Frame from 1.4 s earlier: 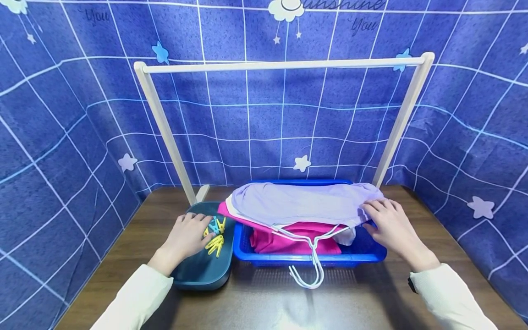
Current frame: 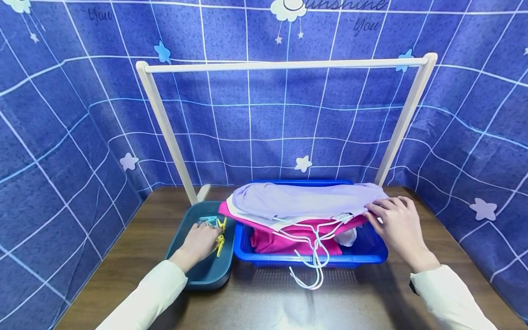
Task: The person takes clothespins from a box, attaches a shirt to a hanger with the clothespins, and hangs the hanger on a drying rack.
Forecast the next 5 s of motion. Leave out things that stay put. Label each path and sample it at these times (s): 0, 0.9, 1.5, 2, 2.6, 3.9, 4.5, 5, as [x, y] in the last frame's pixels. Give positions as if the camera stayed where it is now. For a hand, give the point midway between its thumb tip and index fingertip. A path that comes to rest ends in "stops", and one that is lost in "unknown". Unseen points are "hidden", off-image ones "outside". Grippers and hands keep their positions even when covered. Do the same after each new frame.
light blue wire hanger: [317, 232] [318, 210] [318, 198] [316, 190] [315, 185] [315, 180] stops
yellow clothespin: [219, 239] hidden hidden hidden [214, 203] [248, 184] [256, 185] [257, 187]
left hand: [214, 239] [214, 241] [210, 236] [205, 222] [209, 203] [241, 184] [247, 183] [249, 183]
right hand: [361, 210] [364, 198] [362, 193] [361, 189] stops

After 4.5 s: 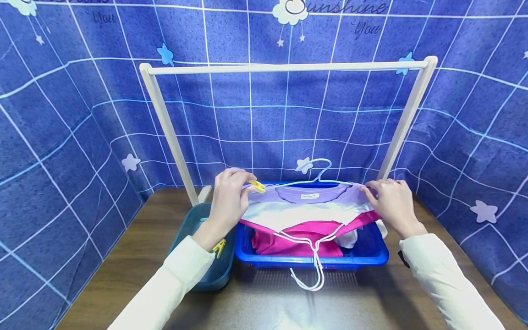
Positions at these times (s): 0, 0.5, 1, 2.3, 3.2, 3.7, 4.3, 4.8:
left hand: [249, 183] [250, 184] [251, 184] [251, 181] [218, 194] [212, 209] [217, 227] [217, 239]

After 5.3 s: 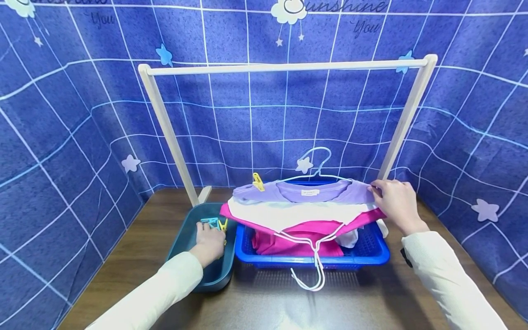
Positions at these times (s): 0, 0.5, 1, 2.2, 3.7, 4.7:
yellow clothespin: [224, 243] [225, 245] [223, 247] [216, 212] [253, 196] [303, 205]
left hand: [215, 245] [213, 249] [210, 249] [206, 211] [246, 194] [301, 203]

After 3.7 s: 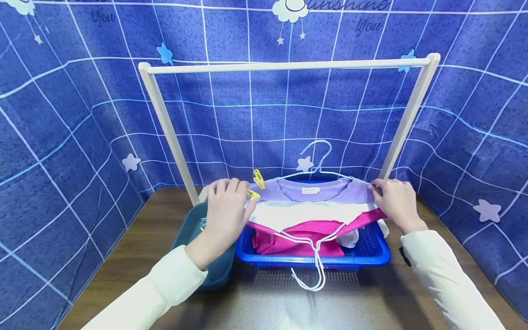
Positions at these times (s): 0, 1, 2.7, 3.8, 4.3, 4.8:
yellow clothespin: [253, 195] [304, 205] hidden hidden hidden hidden
left hand: [247, 193] [301, 203] [360, 181] [364, 176] [365, 176] [360, 176]

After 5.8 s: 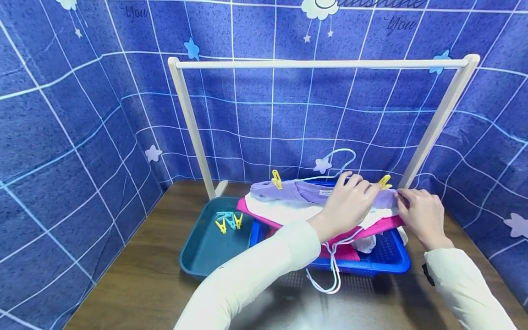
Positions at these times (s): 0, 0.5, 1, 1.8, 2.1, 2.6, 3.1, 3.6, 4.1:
purple T-shirt: [320, 194] [325, 192] [328, 195] [328, 195] [328, 195] [328, 195] [329, 192] [334, 183] [338, 178]
light blue wire hanger: [339, 175] [339, 176] [339, 176] [339, 176] [338, 176] [337, 176] [339, 172] [347, 159] [353, 140]
yellow clothespin: [277, 180] [277, 180] [277, 180] [277, 180] [277, 180] [277, 178] [278, 173] [282, 161] [289, 144]
yellow clothespin: [384, 182] [384, 182] [384, 182] [384, 182] [384, 182] [382, 183] [385, 182] [394, 172] [401, 157]
left hand: [369, 193] [341, 203] [312, 194] [267, 181] [259, 184] [253, 187] [254, 182] [258, 169] [264, 154]
right hand: [392, 194] [392, 194] [392, 193] [393, 193] [393, 193] [392, 193] [396, 194] [408, 185] [414, 174]

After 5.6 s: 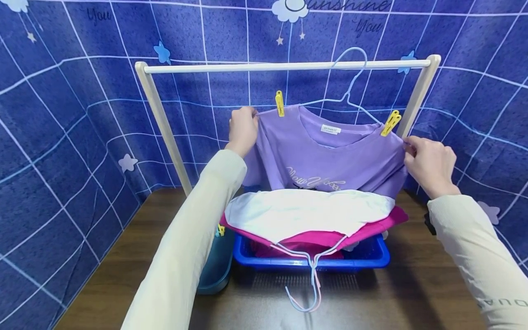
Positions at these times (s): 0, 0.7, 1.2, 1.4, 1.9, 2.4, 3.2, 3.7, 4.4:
left hand: [253, 115] [251, 111] [254, 122] [255, 128] [252, 140] [239, 155] [211, 191] [206, 213] [204, 223]
right hand: [401, 145] [401, 143] [400, 147] [400, 150] [400, 153] [403, 156] [372, 203] [368, 218] [364, 222]

